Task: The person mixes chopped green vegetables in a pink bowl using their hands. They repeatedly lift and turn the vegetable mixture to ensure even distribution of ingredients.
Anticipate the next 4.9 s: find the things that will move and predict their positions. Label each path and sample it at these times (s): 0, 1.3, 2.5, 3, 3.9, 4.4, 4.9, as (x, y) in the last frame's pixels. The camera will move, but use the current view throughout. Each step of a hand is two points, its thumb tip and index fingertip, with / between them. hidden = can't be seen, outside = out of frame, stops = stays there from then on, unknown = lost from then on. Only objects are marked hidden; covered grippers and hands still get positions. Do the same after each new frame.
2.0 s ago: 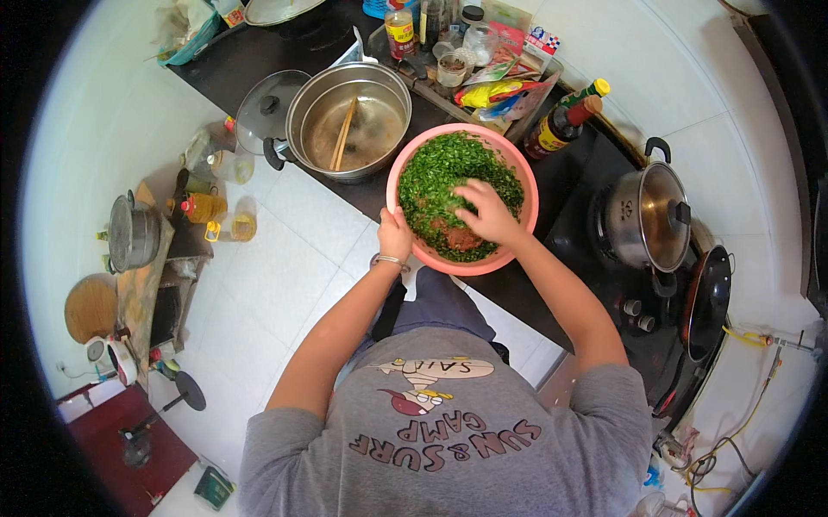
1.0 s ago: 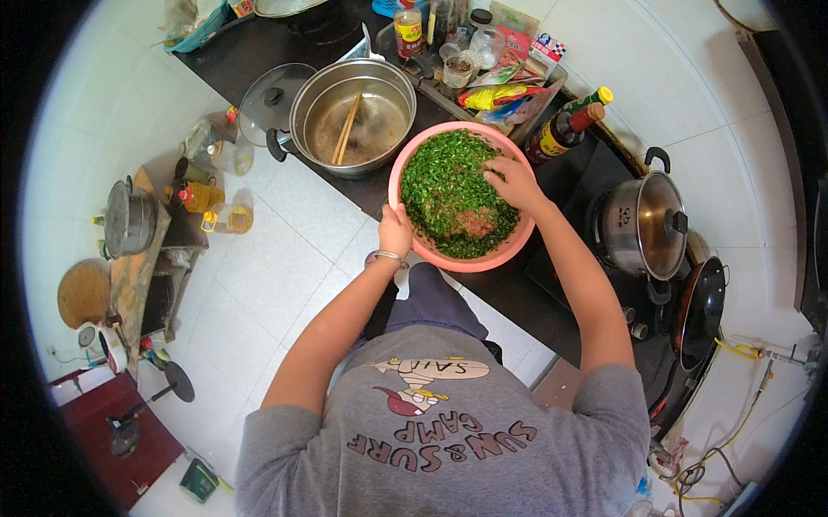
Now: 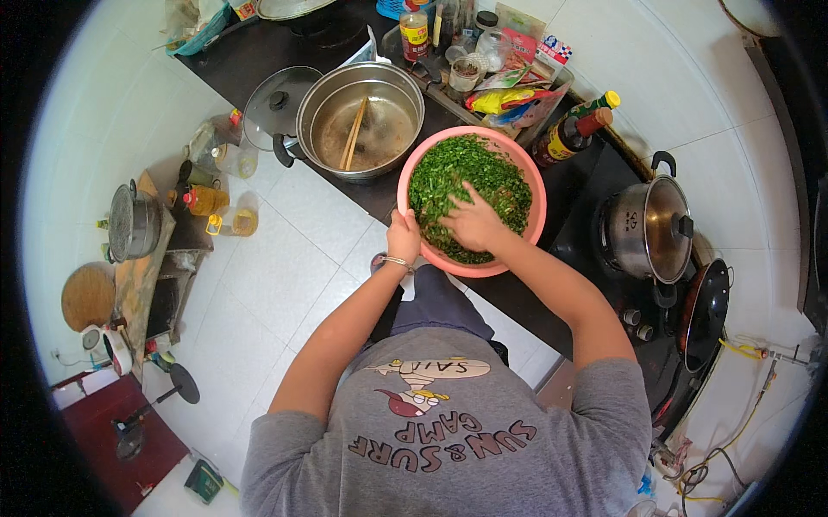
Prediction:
right hand: (453, 232)/(445, 221) (470, 246)/(455, 247) (480, 180)/(490, 166) (467, 233)/(453, 205) (508, 211)/(490, 184) (484, 204)/(501, 185) (480, 179)/(489, 176)

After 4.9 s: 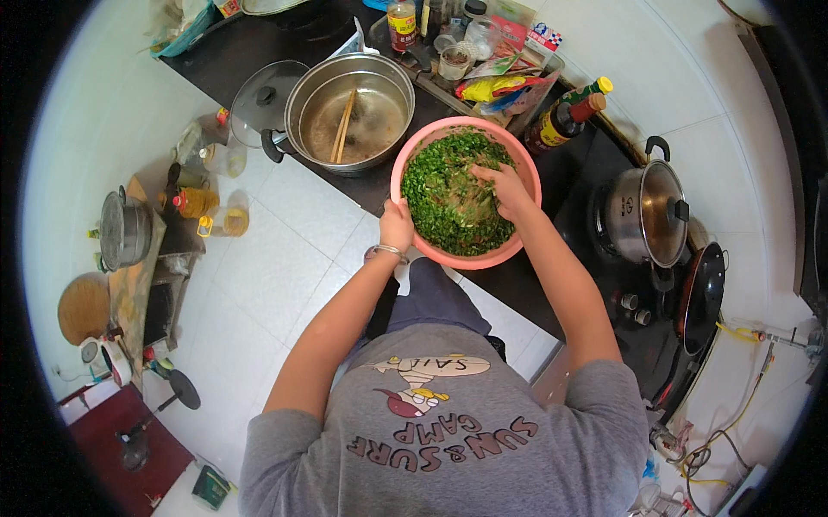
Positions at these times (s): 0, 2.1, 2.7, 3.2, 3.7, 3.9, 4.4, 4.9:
right hand: (473, 168)/(482, 165) (465, 233)/(457, 215) (458, 234)/(474, 222) (464, 206)/(457, 204) (473, 186)/(482, 171) (452, 190)/(459, 163) (472, 241)/(458, 227) (439, 230)/(430, 226)

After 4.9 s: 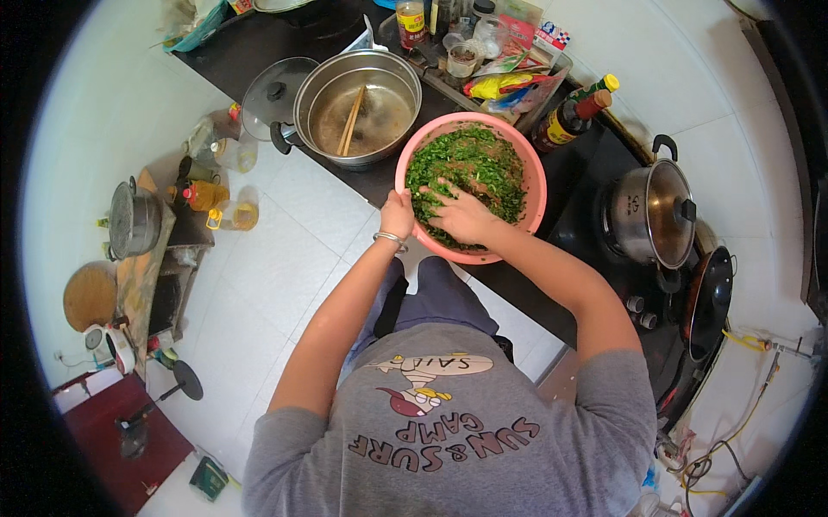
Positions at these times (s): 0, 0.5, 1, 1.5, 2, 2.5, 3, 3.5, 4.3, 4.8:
right hand: (443, 225)/(434, 221) (487, 217)/(477, 207) (434, 210)/(429, 198) (493, 207)/(475, 197) (435, 190)/(429, 168) (482, 248)/(464, 239) (452, 216)/(452, 213) (482, 157)/(484, 145) (459, 191)/(443, 178) (455, 215)/(441, 208)

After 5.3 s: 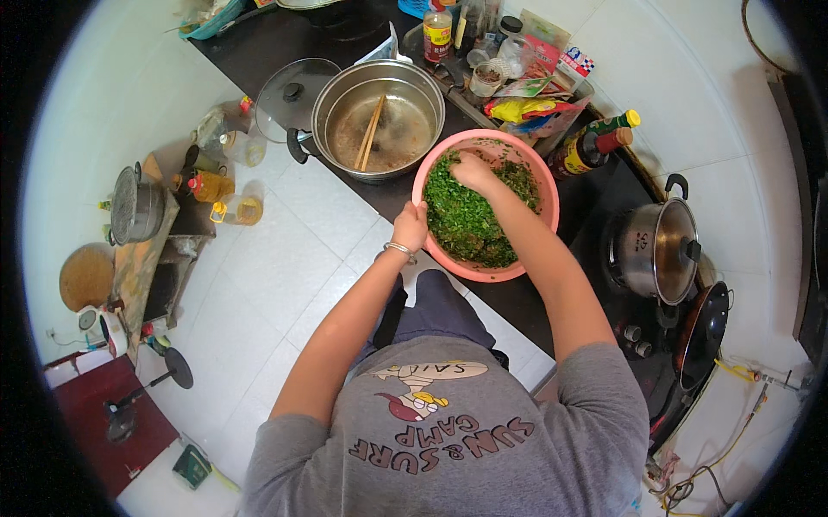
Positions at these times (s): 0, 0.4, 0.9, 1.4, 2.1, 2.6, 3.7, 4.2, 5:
right hand: (453, 172)/(460, 162) (467, 225)/(452, 210) (470, 227)/(457, 221) (445, 228)/(435, 215) (472, 213)/(454, 188) (480, 237)/(462, 222) (488, 196)/(475, 176) (519, 185)/(520, 165) (500, 183)/(510, 174)

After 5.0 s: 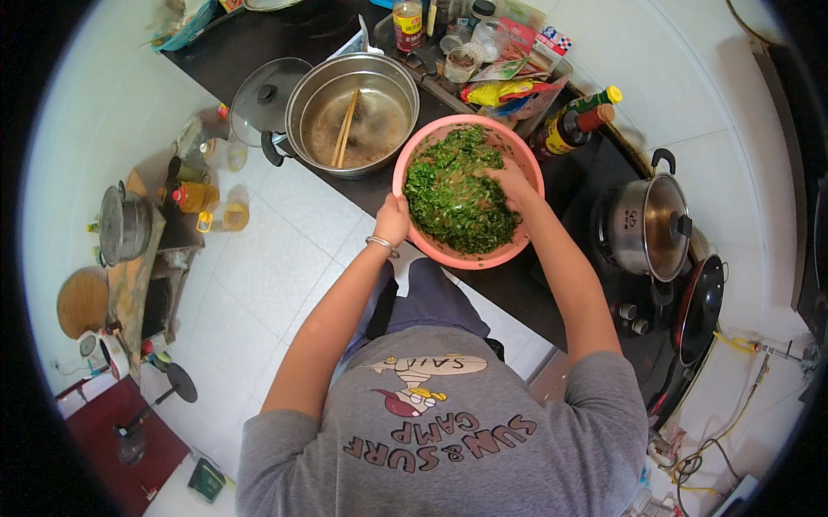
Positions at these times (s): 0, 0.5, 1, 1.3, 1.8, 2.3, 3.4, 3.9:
right hand: (480, 169)/(491, 159) (473, 224)/(468, 195) (455, 205)/(441, 190) (475, 186)/(471, 176) (494, 185)/(504, 188) (497, 176)/(505, 177) (505, 164)/(507, 173) (493, 171)/(496, 173)

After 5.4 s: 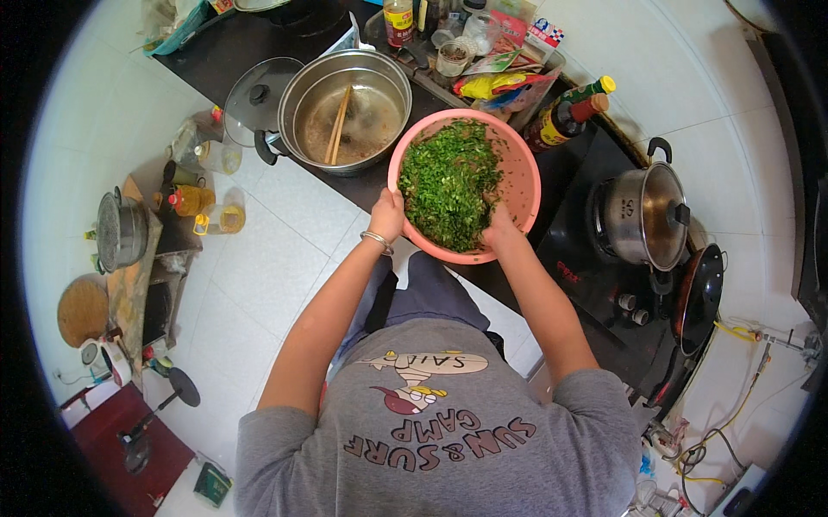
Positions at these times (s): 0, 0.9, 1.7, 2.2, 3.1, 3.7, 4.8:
right hand: (487, 190)/(481, 197) (465, 150)/(478, 139) (468, 199)/(458, 172) (487, 179)/(495, 184) (474, 177)/(460, 174) (459, 230)/(462, 202) (465, 241)/(485, 230)

